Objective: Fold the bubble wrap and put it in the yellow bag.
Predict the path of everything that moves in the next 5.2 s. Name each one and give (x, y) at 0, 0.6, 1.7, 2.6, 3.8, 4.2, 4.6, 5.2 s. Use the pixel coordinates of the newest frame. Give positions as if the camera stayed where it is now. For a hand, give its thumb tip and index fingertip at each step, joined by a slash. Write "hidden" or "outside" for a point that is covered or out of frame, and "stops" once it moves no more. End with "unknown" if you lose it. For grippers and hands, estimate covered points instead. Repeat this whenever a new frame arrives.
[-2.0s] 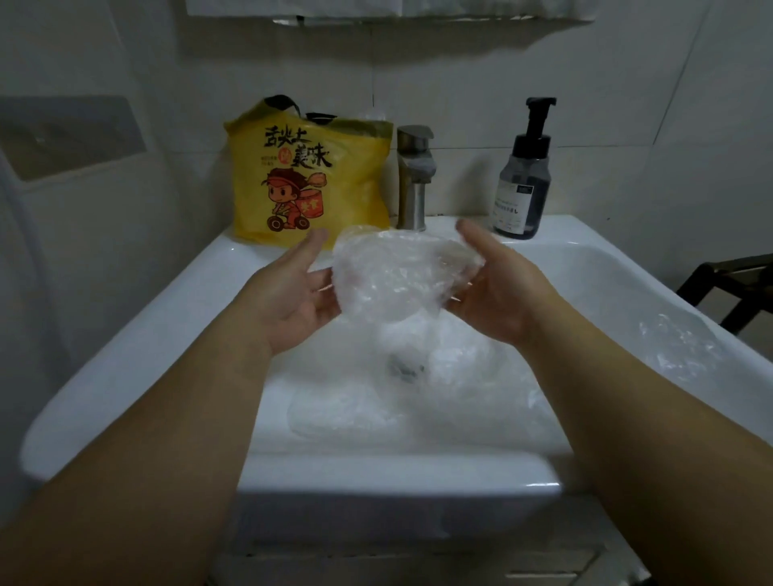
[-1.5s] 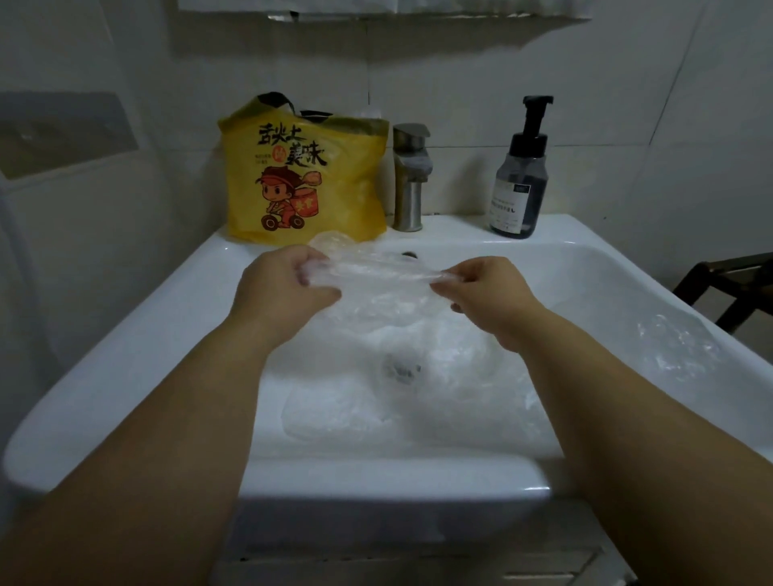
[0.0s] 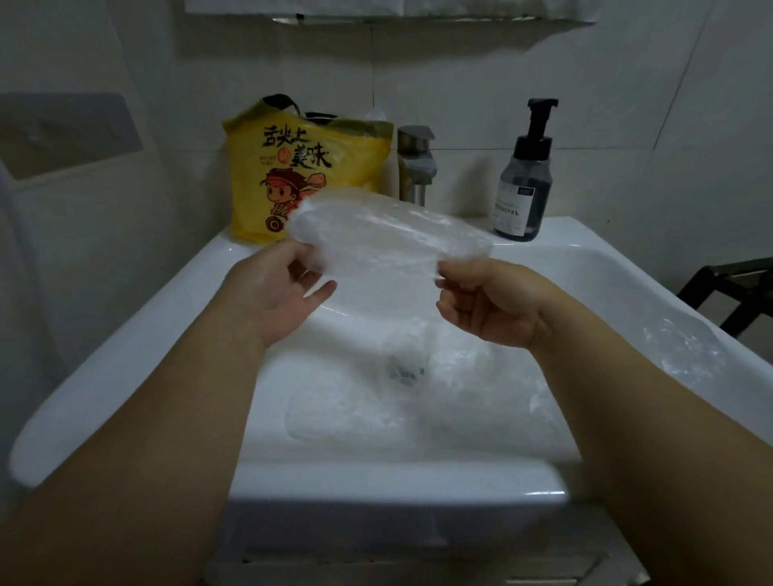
clear bubble wrap piece: (386, 236) (374, 276) (351, 271) (379, 293) (391, 262) (403, 277) (398, 269) (390, 276)
left hand: (322, 254)/(323, 239) (317, 240)/(324, 225) (325, 238)/(337, 244) (362, 313)/(386, 293) (363, 263)/(370, 263) (363, 285)/(383, 270) (346, 265)/(370, 265) (385, 294)/(375, 278)
right hand: (432, 267)/(435, 269) (401, 291)/(382, 312) (387, 311)/(390, 323) (358, 296)/(371, 306) (402, 267)/(391, 261) (429, 275)/(425, 264) (435, 267)/(423, 256) (409, 282)/(412, 256)

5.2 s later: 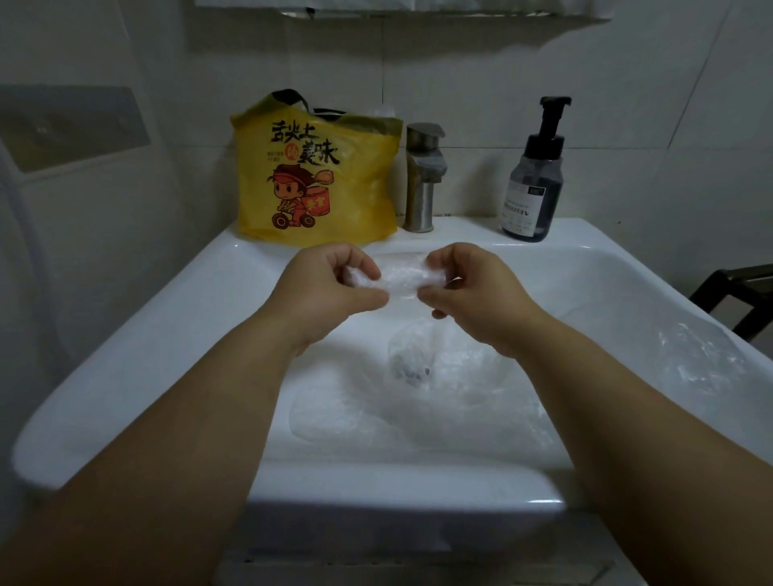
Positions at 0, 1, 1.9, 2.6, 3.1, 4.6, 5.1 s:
clear bubble wrap piece: (399, 274) (387, 251) (384, 271) (409, 271) (407, 277) (389, 261) (370, 169)
left hand: (393, 293)/(384, 277) (367, 233)/(362, 228) (367, 239)/(367, 263) (370, 273)/(388, 263) (381, 273)/(382, 266) (357, 231)/(364, 258) (332, 143)/(341, 158)
right hand: (418, 281)/(420, 255) (413, 264)/(404, 283) (407, 278)/(399, 293) (442, 276)/(426, 262) (430, 286)/(423, 266) (420, 279)/(411, 284) (407, 173)/(400, 182)

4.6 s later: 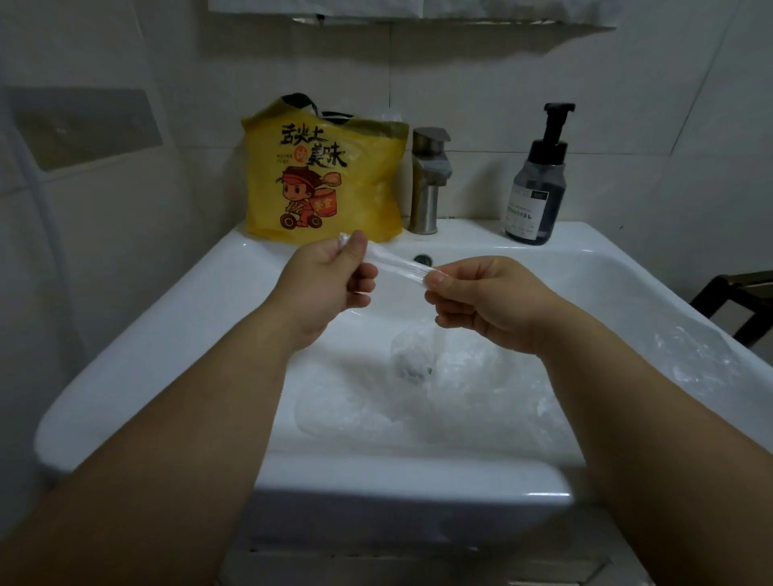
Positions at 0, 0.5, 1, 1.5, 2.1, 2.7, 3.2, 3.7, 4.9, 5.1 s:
clear bubble wrap piece: (394, 262) (377, 172) (347, 75) (359, 111) hidden hidden hidden hidden hidden hidden
clear bubble wrap piece: (471, 372) (471, 372) (471, 372) (471, 372) (471, 372) (471, 372) (471, 372) (409, 292) (377, 286) (375, 280)
left hand: (363, 232)/(370, 259) (340, 147)/(350, 162) (306, 65)/(299, 56) (297, 105)/(310, 104) (292, 96)/(301, 92) (296, 106)/(286, 82) (411, 322)/(414, 314) (431, 260)/(413, 281) (344, 243)/(368, 246) (340, 241)/(368, 250)
right hand: (424, 280)/(416, 284) (413, 176)/(406, 185) (386, 66)/(381, 61) (379, 96)/(369, 95) (324, 115)/(334, 119) (379, 84)/(376, 85) (428, 383)/(440, 350) (435, 267)/(420, 273) (390, 284)/(386, 280) (407, 266)/(395, 264)

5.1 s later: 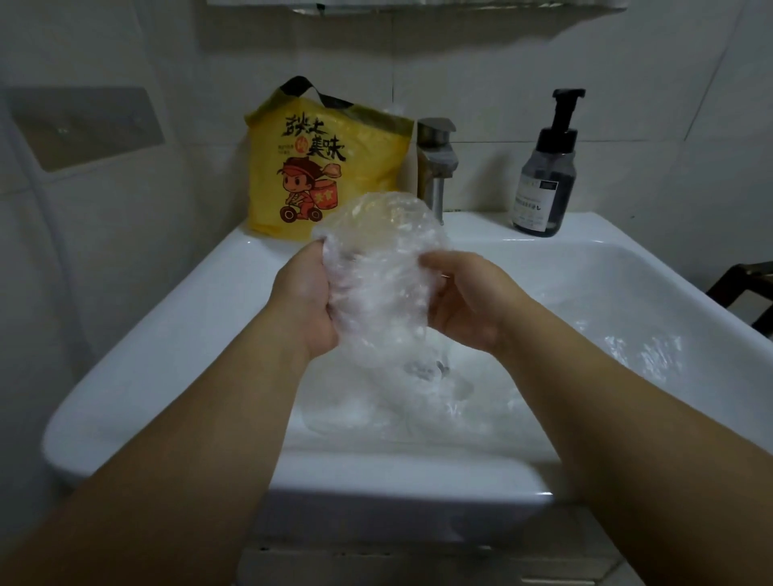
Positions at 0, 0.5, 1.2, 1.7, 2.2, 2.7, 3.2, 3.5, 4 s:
clear bubble wrap piece: (380, 275) (400, 290) (398, 275) (392, 301) (393, 252) (358, 239) (347, 231) (339, 247) (342, 248)
left hand: (345, 236)/(373, 245) (372, 248)/(372, 265) (339, 248)/(344, 220) (358, 273)/(338, 277) (340, 203)/(346, 230) (307, 220)/(319, 216) (440, 278)/(436, 288) (349, 224)/(360, 223) (331, 247)/(336, 240)
right hand: (413, 260)/(402, 259) (441, 211)/(419, 243) (478, 247)/(477, 224) (449, 276)/(452, 283) (466, 232)/(452, 237) (418, 274)/(422, 273) (394, 290)/(382, 291) (379, 312)/(377, 323) (405, 250)/(385, 252)

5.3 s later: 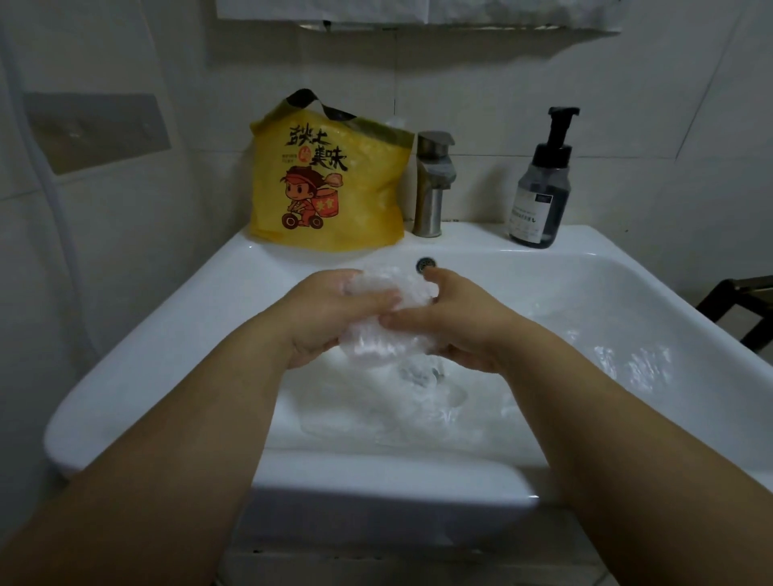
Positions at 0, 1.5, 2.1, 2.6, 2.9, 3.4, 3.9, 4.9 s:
clear bubble wrap piece: (386, 314) (395, 301) (394, 289) (396, 273) (389, 269) (349, 249) (382, 280) (398, 283)
left hand: (401, 290)/(403, 284) (386, 277)/(383, 289) (381, 301)/(388, 270) (379, 269)/(377, 276) (372, 258)/(366, 248) (392, 243)/(428, 261) (367, 258)/(369, 268) (377, 284)/(378, 266)
right hand: (374, 318)/(408, 274) (406, 290)/(403, 288) (410, 307)/(410, 255) (421, 268)/(421, 277) (416, 274)/(412, 289) (381, 272)/(371, 298) (406, 279)/(401, 294) (425, 286)/(419, 270)

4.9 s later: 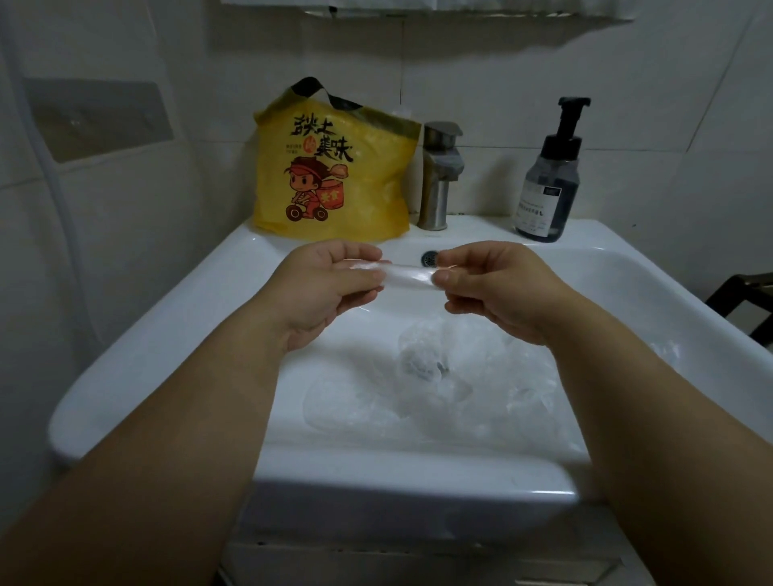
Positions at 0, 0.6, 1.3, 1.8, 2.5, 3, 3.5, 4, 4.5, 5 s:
clear bubble wrap piece: (405, 275) (355, 250) (390, 248) (377, 128) (365, 46) hidden hidden hidden hidden hidden
clear bubble wrap piece: (351, 405) (351, 405) (351, 405) (351, 405) (351, 405) (351, 405) (351, 405) (351, 405) (351, 405) (370, 372)
left hand: (383, 276)/(385, 258) (414, 244)/(439, 280) (375, 211)/(375, 237) (334, 82)/(350, 109) (317, 52)/(310, 38) (325, 84)/(339, 84) (328, 79)/(319, 54) (384, 199)/(389, 192) (399, 367)/(386, 343) (392, 325)/(384, 328)
right hand: (432, 278)/(426, 263) (389, 269)/(384, 301) (422, 261)/(420, 284) (418, 117)/(402, 150) (406, 43)/(405, 38) (387, 113)/(364, 119) (396, 85)/(375, 95) (436, 211)/(430, 224) (480, 430)/(505, 426) (402, 332)/(414, 289)

